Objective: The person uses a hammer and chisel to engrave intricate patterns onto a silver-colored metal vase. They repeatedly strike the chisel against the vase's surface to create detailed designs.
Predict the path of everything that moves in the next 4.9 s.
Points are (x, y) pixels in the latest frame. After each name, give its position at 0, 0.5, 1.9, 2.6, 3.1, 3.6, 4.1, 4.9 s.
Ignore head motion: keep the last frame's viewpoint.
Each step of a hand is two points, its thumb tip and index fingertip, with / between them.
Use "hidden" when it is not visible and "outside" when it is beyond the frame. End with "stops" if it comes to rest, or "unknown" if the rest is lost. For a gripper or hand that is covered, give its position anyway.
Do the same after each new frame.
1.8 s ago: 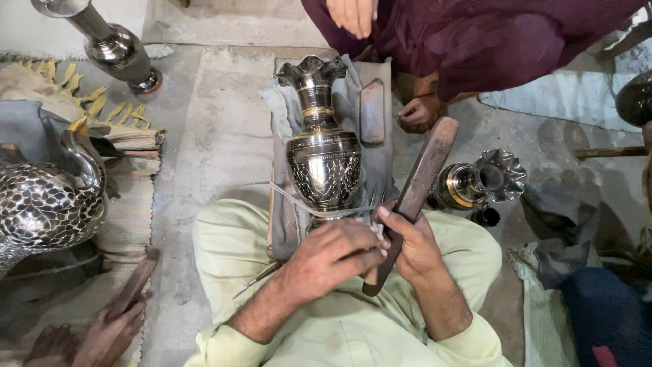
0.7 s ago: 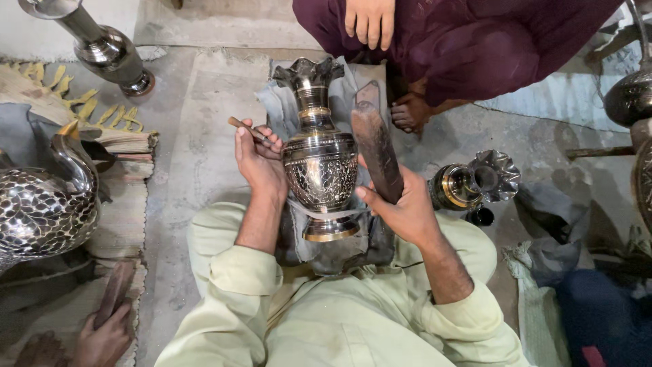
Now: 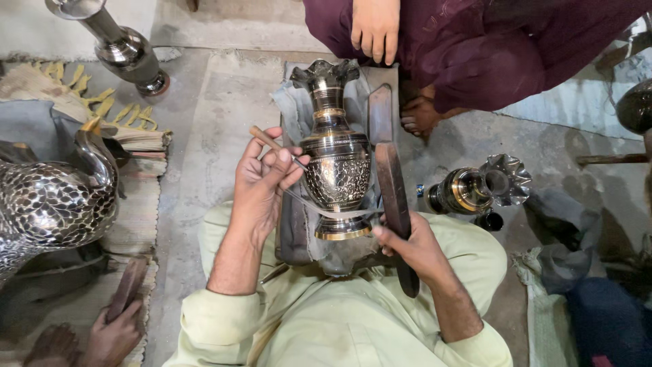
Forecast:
small chisel with tan handle: (277, 147) (282, 145) (357, 139) (358, 136) (361, 142) (363, 137) (361, 134) (347, 132)
dark wooden hammering stick: (395, 214) (386, 200) (444, 124) (443, 121) (465, 112) (455, 132) (456, 133) (475, 102)
left hand: (285, 151)/(280, 131) (290, 150)/(288, 135) (356, 157)/(353, 130) (358, 155)/(351, 129) (358, 156)/(358, 127) (358, 155)/(362, 130) (356, 151)/(358, 122) (353, 153)/(351, 120)
right hand: (376, 231)/(383, 223) (364, 235)/(375, 215) (449, 140)/(459, 114) (451, 141)/(459, 117) (453, 144)/(462, 111) (458, 147)/(465, 118) (460, 150)/(474, 124) (458, 135)/(472, 115)

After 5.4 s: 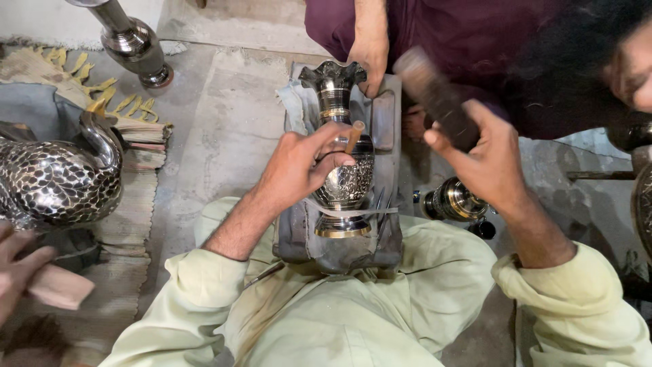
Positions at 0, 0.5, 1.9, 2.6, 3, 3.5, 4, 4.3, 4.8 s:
small chisel with tan handle: (352, 141) (352, 144) (354, 150) (342, 141) (328, 152) (328, 149) (329, 153) (330, 147) (332, 156)
dark wooden hammering stick: (448, 112) (435, 126) (462, 133) (477, 140) (423, 114) (445, 110) (425, 91) (460, 106) (436, 106)
left hand: (352, 160)/(355, 125) (347, 158)/(348, 131) (337, 162)/(349, 138) (347, 158)/(345, 129) (330, 164)/(323, 135) (330, 167)/(322, 140) (332, 168)/(324, 139) stops
right hand: (424, 134)/(442, 123) (440, 131)/(442, 112) (459, 141)/(463, 117) (456, 156)/(449, 120) (415, 127)/(422, 96) (432, 125)/(426, 91) (438, 124)/(439, 94) (443, 126)/(438, 96) (444, 122)/(447, 95)

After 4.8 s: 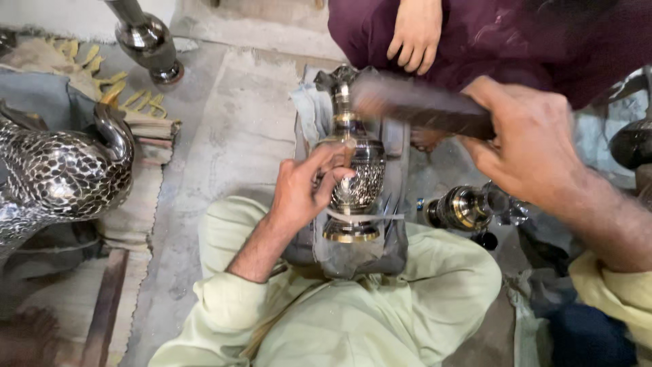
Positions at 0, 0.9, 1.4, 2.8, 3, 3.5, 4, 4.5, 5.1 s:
small chisel with tan handle: (347, 157) (341, 144) (319, 164) (331, 154) (331, 154) (334, 159) (323, 152) (319, 156) (295, 152)
dark wooden hammering stick: (458, 115) (485, 112) (433, 118) (465, 97) (469, 98) (437, 99) (447, 89) (441, 68) (427, 142)
left hand: (341, 167)/(344, 138) (340, 165)/(336, 133) (330, 171)/(318, 157) (337, 168)/(327, 147) (337, 169)/(327, 147) (335, 170)/(328, 144) (333, 165)/(321, 143) (336, 166)/(316, 152) (314, 161)/(300, 148)
right hand: (465, 132)/(471, 105) (465, 124)/(452, 97) (420, 133)/(418, 99) (451, 115)/(436, 85) (456, 113)/(444, 87) (455, 116)/(449, 88) (439, 110)/(432, 83) (408, 85)/(394, 68) (393, 173)/(406, 154)

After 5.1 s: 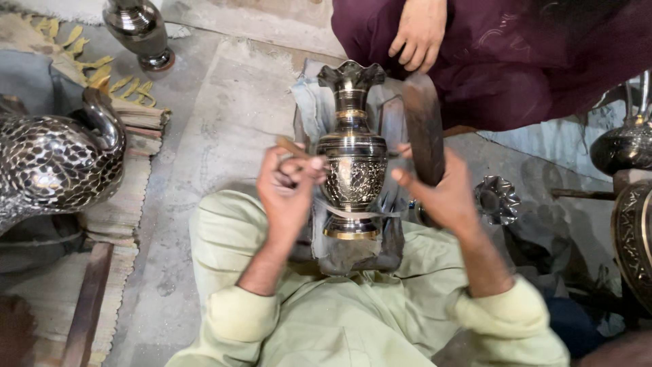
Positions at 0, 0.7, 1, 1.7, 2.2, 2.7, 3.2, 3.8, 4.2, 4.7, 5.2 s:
engraved silver vase with ruffled rim: (351, 165) (345, 145) (349, 149) (350, 150) (351, 147) (349, 145) (347, 146) (355, 146) (355, 146) (357, 151) (354, 165)
small chisel with tan handle: (296, 151) (302, 154) (298, 154) (363, 106) (344, 119) (268, 171) (274, 173) (269, 175) (268, 176) (266, 175) (272, 168)
dark wooden hammering stick: (427, 143) (396, 149) (417, 194) (401, 189) (401, 187) (401, 188) (398, 190) (386, 197) (385, 196) (376, 211) (377, 237)
left hand: (315, 160)/(302, 147) (314, 167)/(306, 150) (308, 164)/(300, 148) (376, 123)/(361, 105) (359, 134)/(346, 116) (280, 178)/(266, 164) (286, 182)/(274, 168) (281, 182)/(269, 169) (279, 183)/(268, 170) (277, 184)/(267, 171) (284, 178)/(273, 160)
right hand: (394, 173)/(407, 154) (374, 164)/(373, 144) (377, 219)/(389, 196) (378, 207)/(387, 206) (376, 206)/(386, 205) (377, 208)/(386, 206) (376, 208)/(385, 206) (374, 213)/(386, 202) (375, 213)/(387, 202) (375, 218)/(387, 214) (369, 245)/(385, 238)

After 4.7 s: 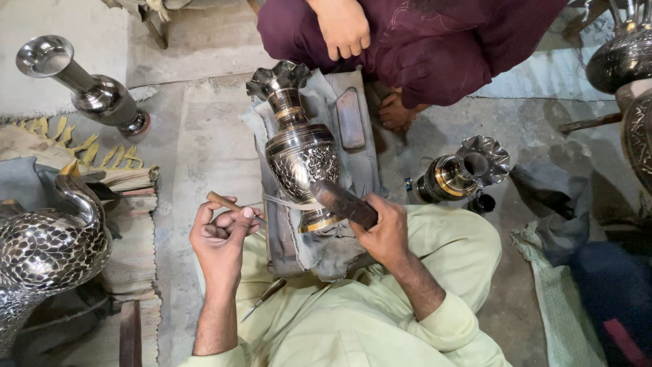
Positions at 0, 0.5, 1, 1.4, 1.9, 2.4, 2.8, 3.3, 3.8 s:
engraved silver vase with ruffled rim: (304, 159) (305, 173) stops
small chisel with tan handle: (233, 206) (235, 198) (272, 163) (339, 162) (343, 163) (345, 162) (340, 166) (343, 165) (343, 171)
dark wooden hammering stick: (352, 208) (361, 232) (406, 224) (409, 205) (419, 160) (413, 163) (413, 151) (415, 163) (449, 154)
left hand: (246, 211)/(234, 201) (248, 204)/(235, 190) (286, 181)/(277, 161) (337, 179)/(341, 152) (339, 182)/(339, 156) (339, 183)/(340, 159) (340, 180)/(340, 154) (337, 182)/(341, 156) (339, 185)/(344, 161)
right hand: (353, 215)/(363, 208) (356, 242)/(370, 231) (395, 232)/(386, 221) (400, 224)/(395, 201) (424, 180)/(433, 152) (424, 178)/(432, 153) (424, 177)/(426, 149) (420, 179)/(432, 156) (419, 178)/(433, 162)

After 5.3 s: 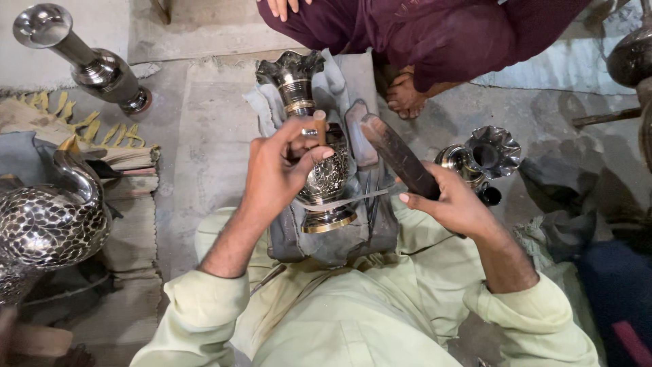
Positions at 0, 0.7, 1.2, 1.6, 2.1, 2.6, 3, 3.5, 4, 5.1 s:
small chisel with tan handle: (321, 133) (355, 135) (355, 130) (355, 133) (351, 134) (354, 130) (354, 134) (357, 134) (360, 141) (346, 136)
dark wooden hammering stick: (410, 171) (412, 149) (440, 122) (448, 115) (464, 106) (427, 129) (422, 132) (449, 124) (461, 130) (450, 110)
left hand: (331, 150)/(323, 117) (350, 153)/(353, 123) (351, 150)/(351, 123) (352, 149)/(354, 119) (350, 151)/(351, 122) (350, 150)/(354, 119) (349, 156)/(355, 127) (343, 155)/(358, 124) (349, 157)/(363, 130) (340, 153)/(346, 126)
right hand: (402, 200)/(402, 180) (408, 173)/(419, 156) (427, 146)/(437, 126) (429, 145)/(441, 125) (428, 139)/(438, 125) (428, 143)/(439, 132) (424, 148)/(438, 136) (426, 149)/(441, 139) (425, 155)/(437, 141) (436, 149)/(444, 124)

